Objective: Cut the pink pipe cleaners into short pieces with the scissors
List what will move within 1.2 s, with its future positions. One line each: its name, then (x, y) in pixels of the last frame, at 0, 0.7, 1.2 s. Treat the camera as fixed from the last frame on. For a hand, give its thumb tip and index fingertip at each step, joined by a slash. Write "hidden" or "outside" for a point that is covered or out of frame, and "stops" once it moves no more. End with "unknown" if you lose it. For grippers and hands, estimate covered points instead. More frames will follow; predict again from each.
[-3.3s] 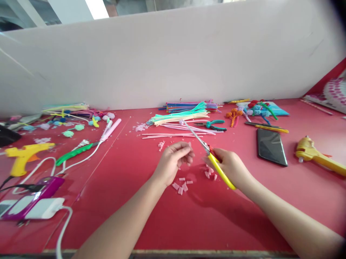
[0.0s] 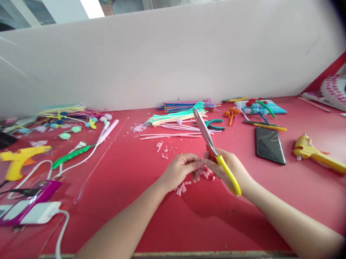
yellow-handled scissors: (216, 154) (204, 157) (204, 159)
small pink piece: (203, 163) (177, 143) (176, 142)
left hand: (203, 162)/(204, 170) (180, 148)/(181, 148) (178, 147)/(179, 147)

